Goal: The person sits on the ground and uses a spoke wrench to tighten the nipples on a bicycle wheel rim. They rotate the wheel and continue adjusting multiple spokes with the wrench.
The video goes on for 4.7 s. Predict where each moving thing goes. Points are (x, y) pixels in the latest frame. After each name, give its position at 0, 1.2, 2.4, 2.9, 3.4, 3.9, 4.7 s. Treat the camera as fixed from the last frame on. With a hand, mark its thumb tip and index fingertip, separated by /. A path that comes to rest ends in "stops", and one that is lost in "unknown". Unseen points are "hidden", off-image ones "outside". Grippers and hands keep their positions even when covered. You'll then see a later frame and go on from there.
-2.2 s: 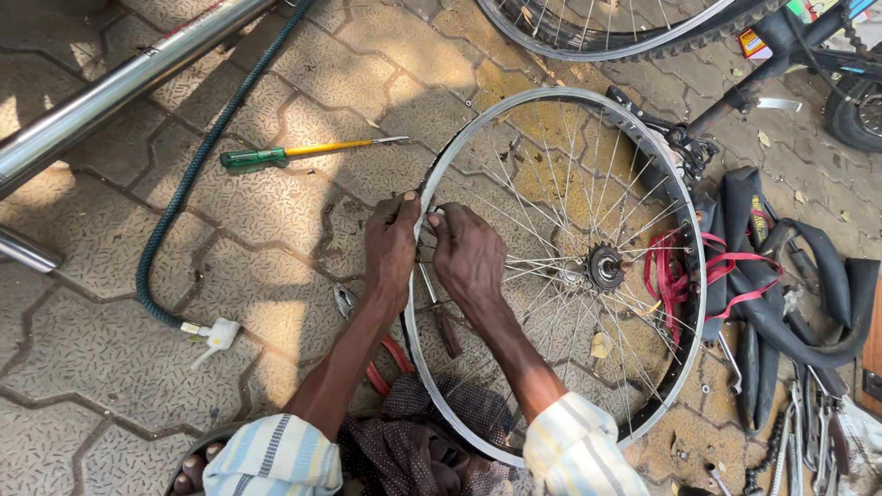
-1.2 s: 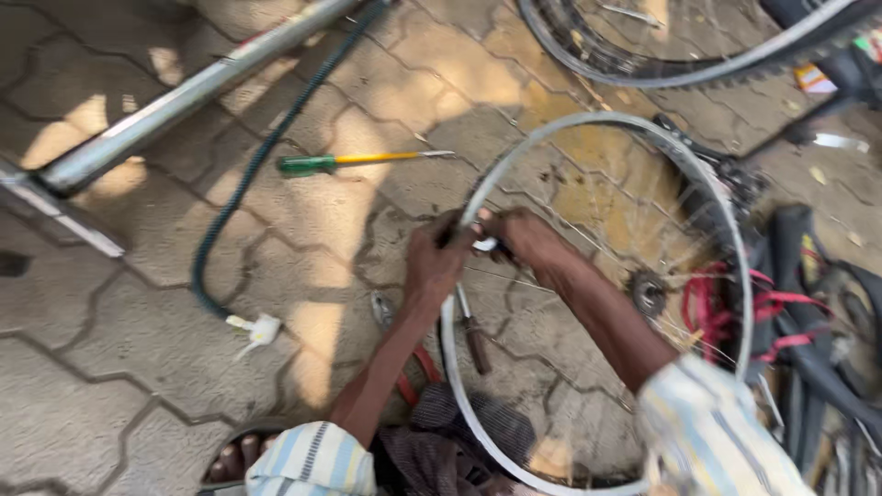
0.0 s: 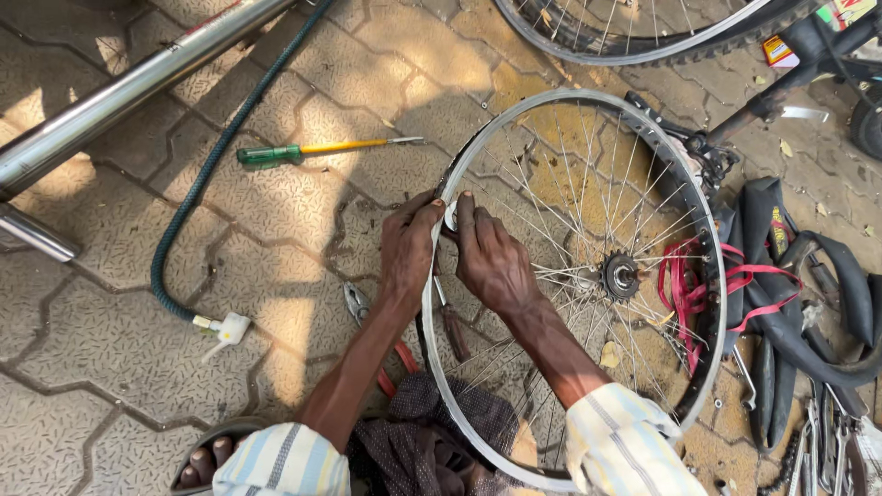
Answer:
round metal spoke wrench: (452, 215) (463, 206) stops
brown-handled screwdriver: (448, 316) (448, 316) (448, 316) (448, 316) (448, 316) (447, 309) (505, 269)
left hand: (435, 204)/(444, 199) (451, 205)/(458, 207) (461, 210)/(456, 178) (464, 199)/(454, 175) (471, 191)/(452, 176) (471, 193)/(459, 199) (470, 195)/(455, 190)
right hand: (468, 231)/(468, 194) (472, 226)/(477, 200) (471, 214)/(476, 182) (479, 198)/(470, 220) (487, 197)/(483, 211) (456, 343)/(474, 334) (525, 309)/(526, 287)

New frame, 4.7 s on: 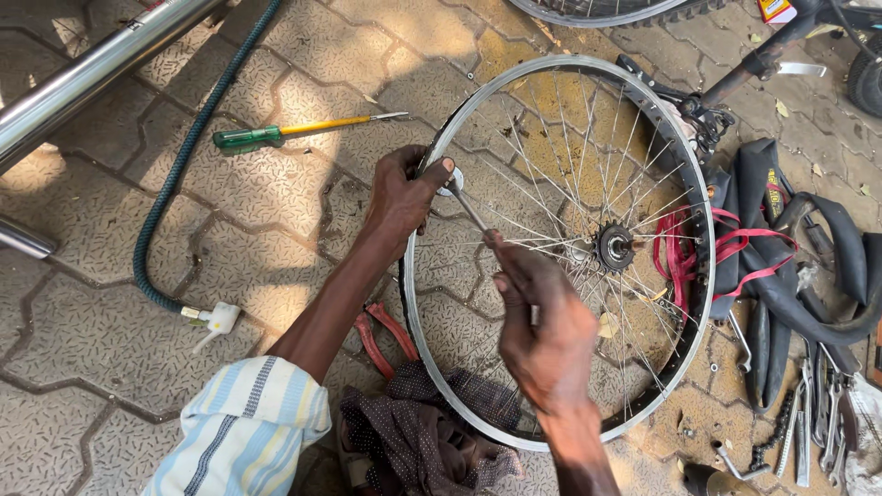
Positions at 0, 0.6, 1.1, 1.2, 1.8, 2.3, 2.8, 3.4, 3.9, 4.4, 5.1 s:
silver spoked bicycle wheel without tire: (560, 252) (557, 247) (558, 236) (554, 231) (546, 199) (551, 210) (556, 211) (549, 202) (507, 168) (511, 205) (556, 230)
round metal spoke wrench: (451, 180) (451, 181) (447, 176) (445, 172) (442, 164) (434, 175) (434, 186) stops
green-handled screwdriver with yellow shaft: (303, 130) (303, 130) (303, 130) (303, 130) (303, 130) (303, 130) (303, 130) (303, 130) (315, 116) (551, 199) (455, 300)
brown-handled screwdriver: (492, 240) (467, 212) (478, 133) (475, 126) (476, 118) (468, 134) (453, 151) (431, 119) (414, 93) (406, 124) (462, 131)
left hand: (450, 163)/(437, 159) (450, 161)/(433, 154) (437, 147)/(432, 143) (436, 144)/(434, 141) (438, 153)/(431, 125) (446, 170)/(426, 141) (465, 137)/(438, 123) (459, 119)/(424, 103) (424, 87)/(385, 89) (415, 103)/(381, 105) (484, 114)/(440, 111)
right hand: (507, 276)/(507, 253) (461, 225)/(475, 209) (520, 41)/(517, 53) (512, 28)/(507, 43) (507, 30)/(499, 53) (500, 47)/(495, 72) (478, 36)/(464, 86) (389, 27)/(384, 7) (157, 35)/(197, 57) (441, 235)/(460, 218) (452, 362)/(446, 346)

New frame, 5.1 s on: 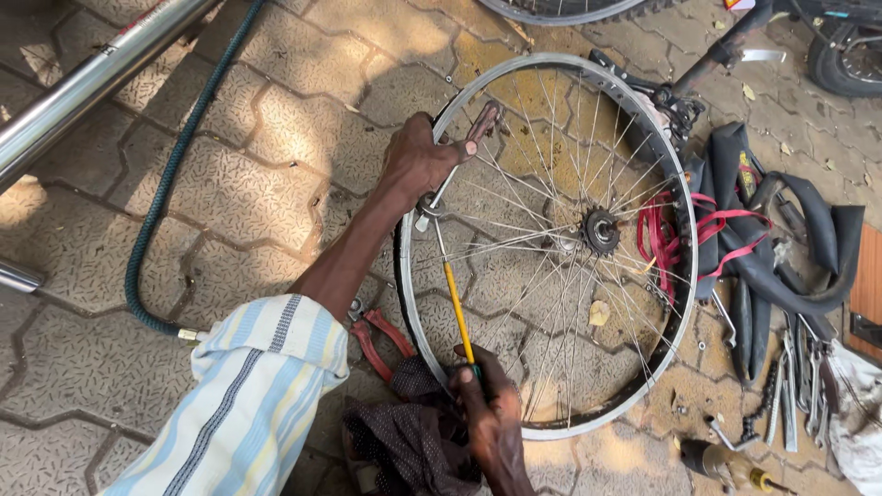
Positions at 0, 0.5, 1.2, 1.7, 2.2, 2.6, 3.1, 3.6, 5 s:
silver spoked bicycle wheel without tire: (549, 245) (573, 247) (581, 248) (599, 255) (604, 250) (602, 244) (600, 239) (586, 233) (539, 224)
green-handled screwdriver with yellow shaft: (456, 306) (471, 298) (469, 296) (466, 292) (455, 284) (482, 286) (475, 292) (477, 285) (455, 224)
brown-handled screwdriver: (459, 161) (489, 155) (509, 148) (529, 145) (536, 143) (531, 137) (525, 140) (504, 145) (423, 145)
left hand: (478, 147)/(438, 144) (509, 147)/(468, 144) (522, 143)/(491, 136) (555, 139)/(511, 131) (557, 139)/(522, 132) (560, 126)/(522, 123) (546, 134)/(511, 126) (523, 136)/(481, 129) (430, 153)/(403, 137)
right hand: (466, 369)/(459, 354) (491, 342)/(493, 326) (491, 351)/(486, 332) (479, 347)/(479, 325) (471, 323)/(469, 304) (509, 324)/(503, 299) (500, 344)/(512, 315) (514, 330)/(514, 297) (446, 210)/(450, 215)

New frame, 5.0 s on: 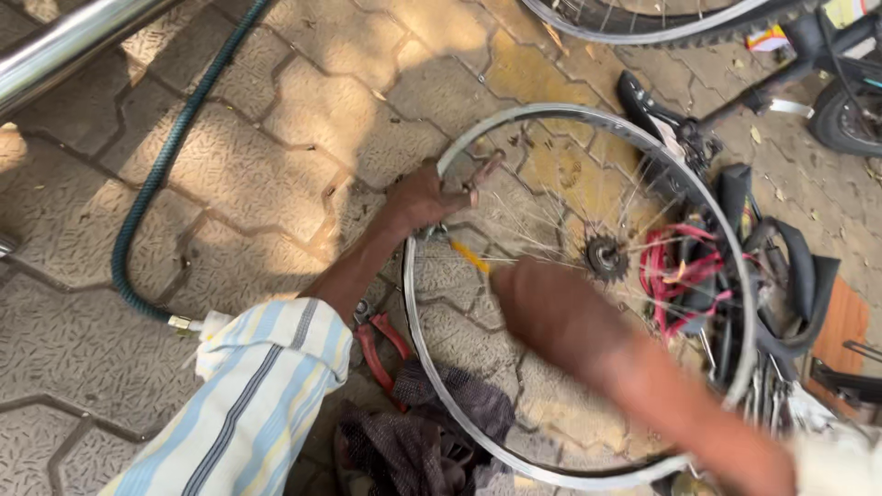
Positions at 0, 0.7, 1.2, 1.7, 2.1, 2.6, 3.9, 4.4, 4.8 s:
silver spoked bicycle wheel without tire: (582, 293) (604, 290) (604, 290) (611, 303) (606, 302) (610, 319) (589, 260) (590, 274) (596, 275)
round metal spoke wrench: (436, 233) (436, 233) (436, 233) (436, 233) (466, 226) (471, 225) (472, 218) (464, 217) (462, 224)
green-handled screwdriver with yellow shaft: (482, 266) (490, 313) (496, 317) (497, 328) (506, 356) (550, 384) (538, 131) (559, 146) (537, 159)
brown-handled screwdriver: (469, 187) (491, 148) (340, 91) stops
left hand: (479, 202)/(447, 174) (485, 169)/(491, 149) (437, 160)/(428, 143) (443, 220)/(439, 211) (481, 227)/(469, 213) (479, 237)/(474, 226) (473, 194)/(456, 176) (492, 226)/(474, 189) (473, 216)/(465, 200)
right hand: (513, 293)/(514, 296) (523, 368)/(509, 318) (520, 366)/(511, 321) (497, 360)/(506, 329) (493, 410)/(508, 387) (534, 459)/(538, 465) outside outside/(626, 26) (549, 61)/(560, 84)

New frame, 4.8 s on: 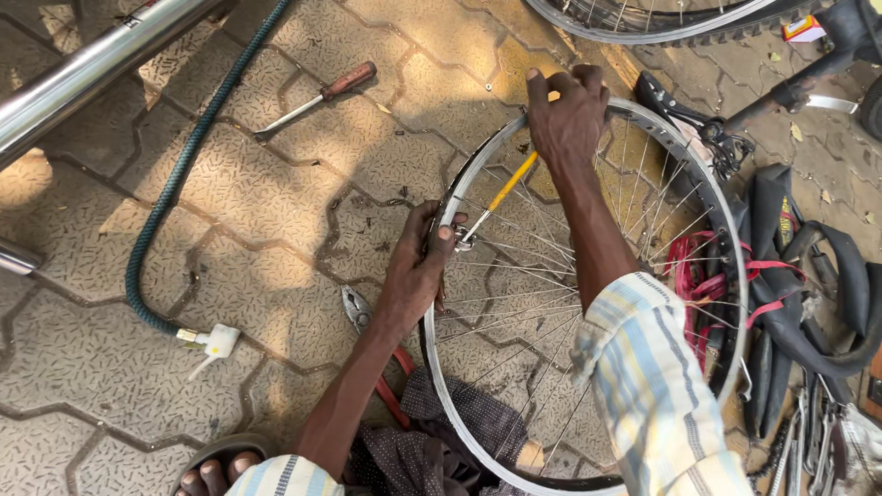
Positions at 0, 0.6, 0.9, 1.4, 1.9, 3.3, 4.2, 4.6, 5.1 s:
silver spoked bicycle wheel without tire: (586, 296) (589, 289) (593, 286) (581, 260) (574, 273) (631, 333) (631, 333) (625, 337) (631, 328)
green-handled screwdriver with yellow shaft: (522, 169) (528, 166) (529, 164) (522, 132) (491, 170) (577, 191) (595, 183) (578, 194) (581, 182)
brown-handled screwdriver: (320, 98) (320, 98) (320, 98) (318, 78) (481, 83) (512, 375) (511, 358) (539, 385) outside
left hand: (446, 234)/(444, 216) (499, 197)/(465, 178) (512, 210)/(472, 167) (483, 189)/(462, 151) (489, 195)/(450, 152) (557, 243)/(512, 204) (566, 235)/(521, 196) (565, 241)/(514, 186) (549, 239)/(510, 204)
right hand: (528, 65)/(545, 88) (538, 51)/(543, 97) (536, 57)/(544, 98) (321, 62)/(306, 35) (485, 131)/(502, 81) (504, 414)/(496, 383) (467, 354)/(469, 336) (469, 373)/(468, 348) (589, 465)/(587, 465)

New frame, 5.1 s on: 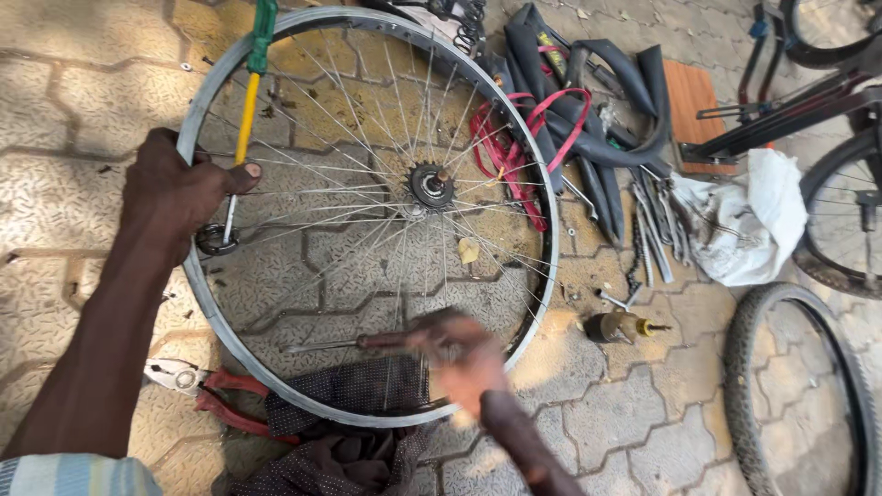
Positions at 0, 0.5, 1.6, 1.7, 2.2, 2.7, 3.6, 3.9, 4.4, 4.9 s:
silver spoked bicycle wheel without tire: (368, 216) (375, 142) (416, 136) (413, 149) (412, 192) (412, 199) (409, 190) (407, 185) (408, 183) (384, 177)
round metal spoke wrench: (215, 240) (215, 240) (215, 240) (215, 240) (215, 240) (215, 240) (215, 240) (215, 240) (215, 240) (285, 204)
green-handled screwdriver with yellow shaft: (249, 110) (229, 29) (284, 36) (279, 41) (268, 64) (264, 64) (251, 65) (260, 55) (188, 48) outside
small green-handled screwdriver with bare shaft: hidden hidden hidden hidden (299, 307) (269, 279) (259, 256) (262, 255) (254, 236) (244, 227)
left hand: (255, 180)/(200, 168) (240, 92)/(177, 81) (295, 102)/(234, 87) (291, 105)/(230, 91) (266, 141)/(205, 119) (265, 136)/(205, 122) (267, 142)/(197, 117) (270, 125)/(204, 103) (200, 82)/(219, 118) (219, 186)/(223, 176)
right hand: (421, 345)/(419, 346) (638, 133)/(643, 129) (623, 136)/(645, 122) (606, 143)/(641, 122) (299, 300)/(283, 280) (270, 285)/(258, 268) (263, 264)/(248, 252) (273, 262)/(276, 212) (277, 280)/(258, 227) (269, 276)/(245, 212)

